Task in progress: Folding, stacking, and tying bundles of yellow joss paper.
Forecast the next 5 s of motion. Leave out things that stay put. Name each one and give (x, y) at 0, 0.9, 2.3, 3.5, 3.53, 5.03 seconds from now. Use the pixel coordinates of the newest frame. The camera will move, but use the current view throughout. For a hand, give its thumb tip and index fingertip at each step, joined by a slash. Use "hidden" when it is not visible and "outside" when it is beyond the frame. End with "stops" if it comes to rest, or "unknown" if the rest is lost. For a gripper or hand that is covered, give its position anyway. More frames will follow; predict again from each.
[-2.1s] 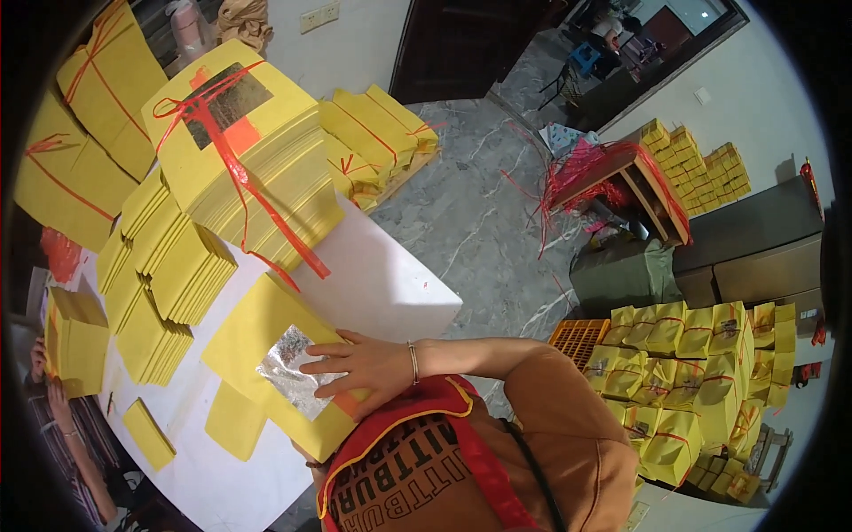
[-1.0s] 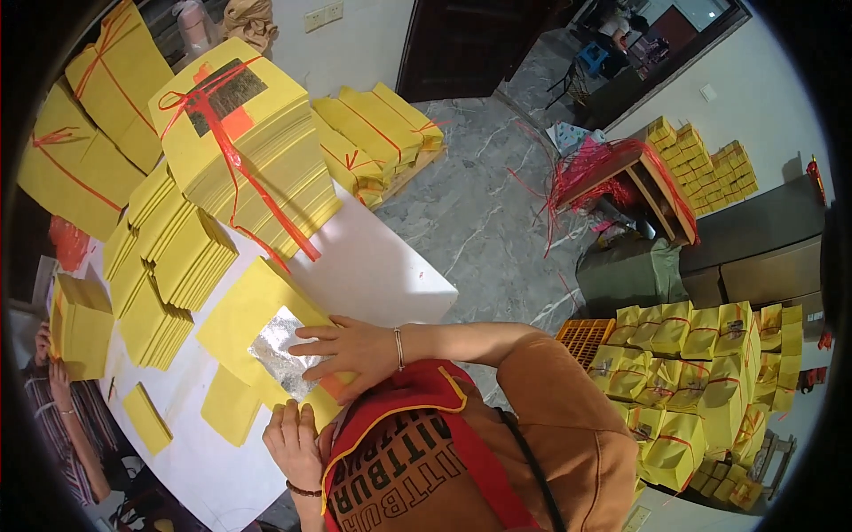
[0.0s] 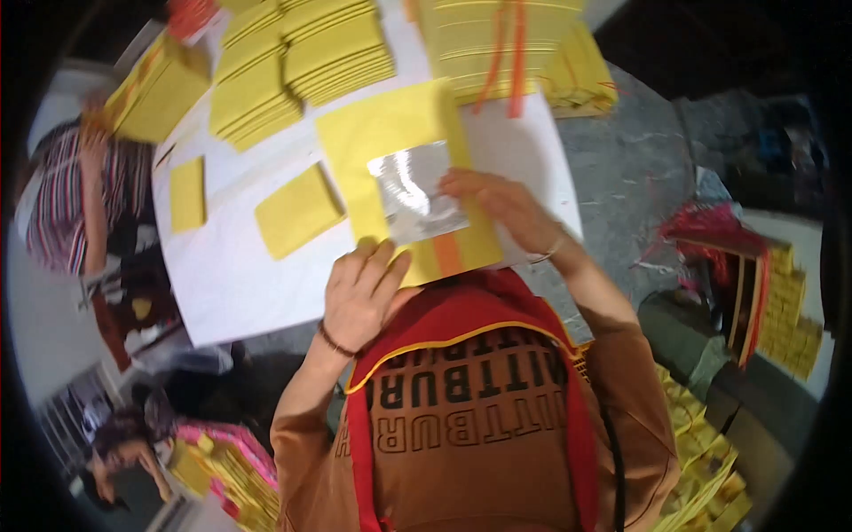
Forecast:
stack of yellow joss paper with silver foil: (406, 184) (407, 187) (392, 128) stops
batch of yellow joss paper sheets: hidden (405, 175) (408, 195) (423, 213) (423, 209) (414, 204)
left hand: (408, 286)/(404, 254) (390, 263)/(391, 261) (369, 240)/(384, 220) (383, 258)/(395, 236) (385, 256)/(396, 234) (381, 233)/(381, 217)
right hand: (477, 198)/(451, 189) (488, 182)/(451, 189) (452, 223)/(427, 195) (477, 242)/(451, 240) (478, 241)/(452, 239) (464, 221)/(460, 182)

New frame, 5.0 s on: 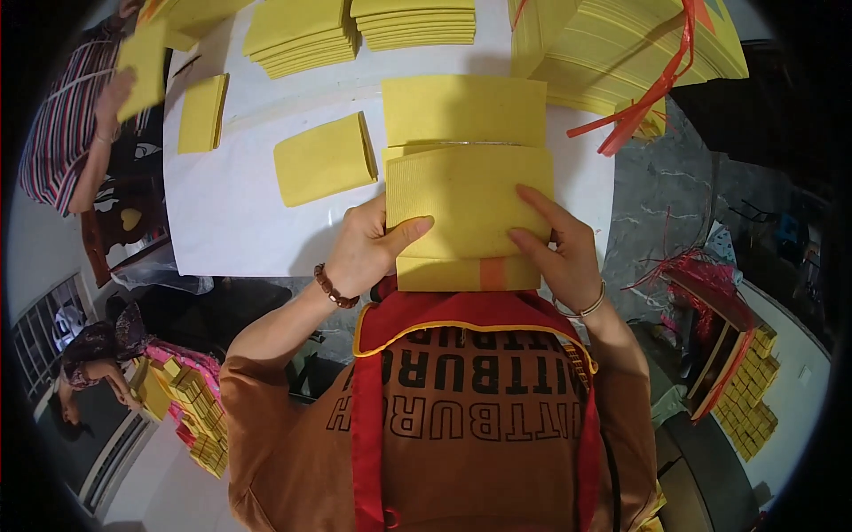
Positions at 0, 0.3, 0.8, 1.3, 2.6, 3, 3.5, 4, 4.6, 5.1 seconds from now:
stack of yellow joss paper with silver foil: (465, 113) (465, 113) (465, 113) (465, 113) (465, 113) (465, 113) (472, 175) (473, 176) (472, 178) (469, 182)
batch of yellow joss paper sheets: (469, 202) (467, 199) (468, 197) (463, 196) (469, 191) (474, 182) (327, 148) (334, 152) (322, 157) (322, 158)
left hand: (426, 223)/(427, 202) (425, 211)/(409, 159) (418, 211)/(380, 155) (478, 242)/(494, 192) (444, 263)/(453, 201) (445, 225)/(467, 183) (309, 174)/(312, 147) (329, 189)/(330, 158) (333, 205)/(346, 169) (438, 276)/(445, 264)
right hand: (516, 237)/(522, 194) (515, 230)/(517, 191) (513, 225)/(515, 185) (511, 222)/(514, 182) (465, 288)/(452, 227) (596, 189)/(593, 152) (556, 215)/(547, 202) (544, 214)/(535, 203) (509, 240)/(505, 226) (533, 220)/(508, 219)

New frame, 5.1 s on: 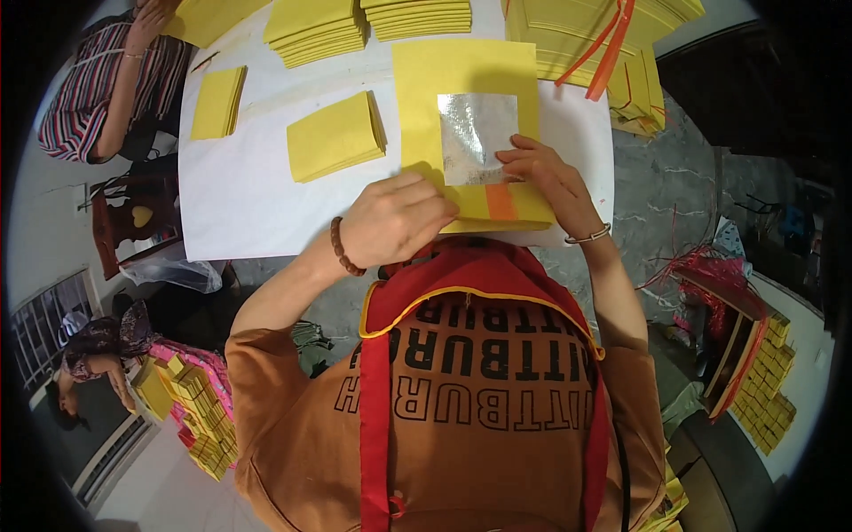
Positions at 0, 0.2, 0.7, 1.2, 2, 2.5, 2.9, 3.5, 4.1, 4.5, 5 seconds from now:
stack of yellow joss paper with silver foil: (470, 133) (469, 132) (469, 135) (464, 75) stops
batch of yellow joss paper sheets: hidden (472, 125) (471, 123) (477, 123) (475, 189) (469, 155) (479, 132) (475, 130) (472, 129) (472, 132) (475, 138)
left hand: (444, 222)/(450, 209) (441, 207)/(441, 203) (438, 197)/(441, 200) (436, 208)/(451, 172) (432, 237)/(451, 222) (434, 215)/(440, 197) (437, 168)/(435, 140) (433, 154)/(394, 97) (493, 215)/(519, 145) (497, 232)/(509, 159) (473, 181)/(492, 132)
right hand: (534, 167)/(510, 172) (540, 163)/(510, 170) (549, 157)/(510, 158) (523, 175)/(509, 156) (523, 243)/(503, 214) (522, 222)/(504, 200) (528, 167)/(543, 127) (522, 162)/(527, 126) (521, 156)/(527, 120) (512, 204)/(513, 158) (506, 233)/(498, 191)

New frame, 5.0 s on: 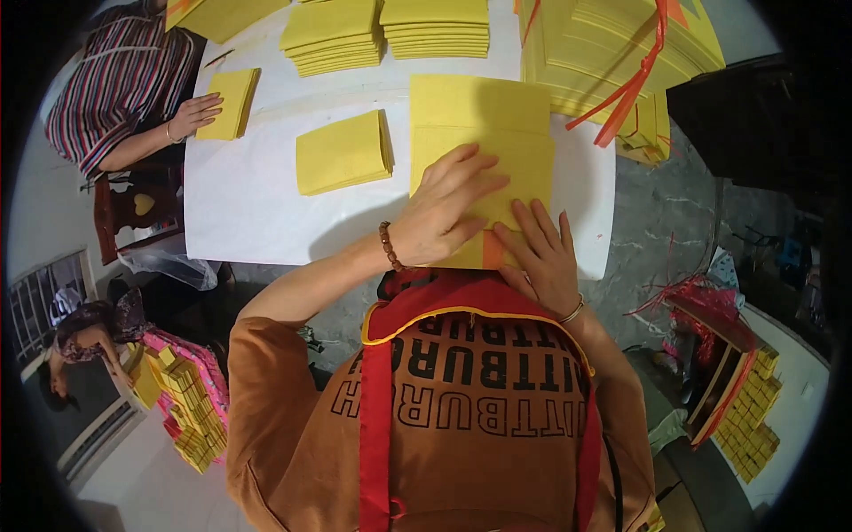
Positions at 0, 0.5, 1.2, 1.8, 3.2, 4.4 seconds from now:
stack of yellow joss paper with silver foil: (479, 106) (479, 106) (477, 167) (476, 170) (475, 174) (475, 177)
batch of yellow joss paper sheets: (482, 181) (478, 178) (342, 151) stops
left hand: (476, 216)/(499, 171) (481, 206)/(500, 171) (346, 179)/(358, 145) (349, 182)/(356, 139) (435, 233)/(438, 233) (452, 277)/(478, 240)
right hand: (503, 267)/(499, 226) (557, 233)/(597, 189) (538, 228)/(533, 210) (526, 235)/(523, 211) (546, 223)/(527, 208) (527, 225)/(519, 207)

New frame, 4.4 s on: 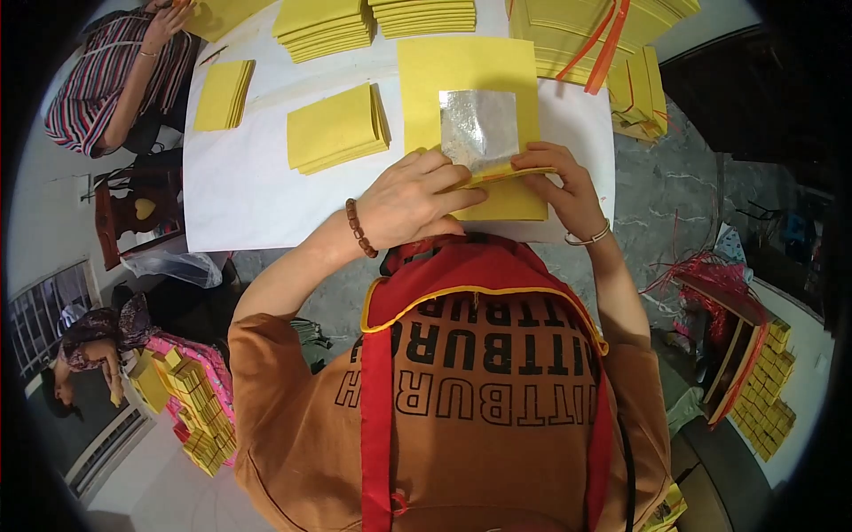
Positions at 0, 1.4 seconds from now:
stack of yellow joss paper with silver foil: (471, 130) (466, 59)
batch of yellow joss paper sheets: (473, 120) (481, 175)
left hand: (455, 234)/(479, 194) (425, 211)/(447, 199)
right hand: (529, 180)/(520, 163) (519, 219)/(505, 190)

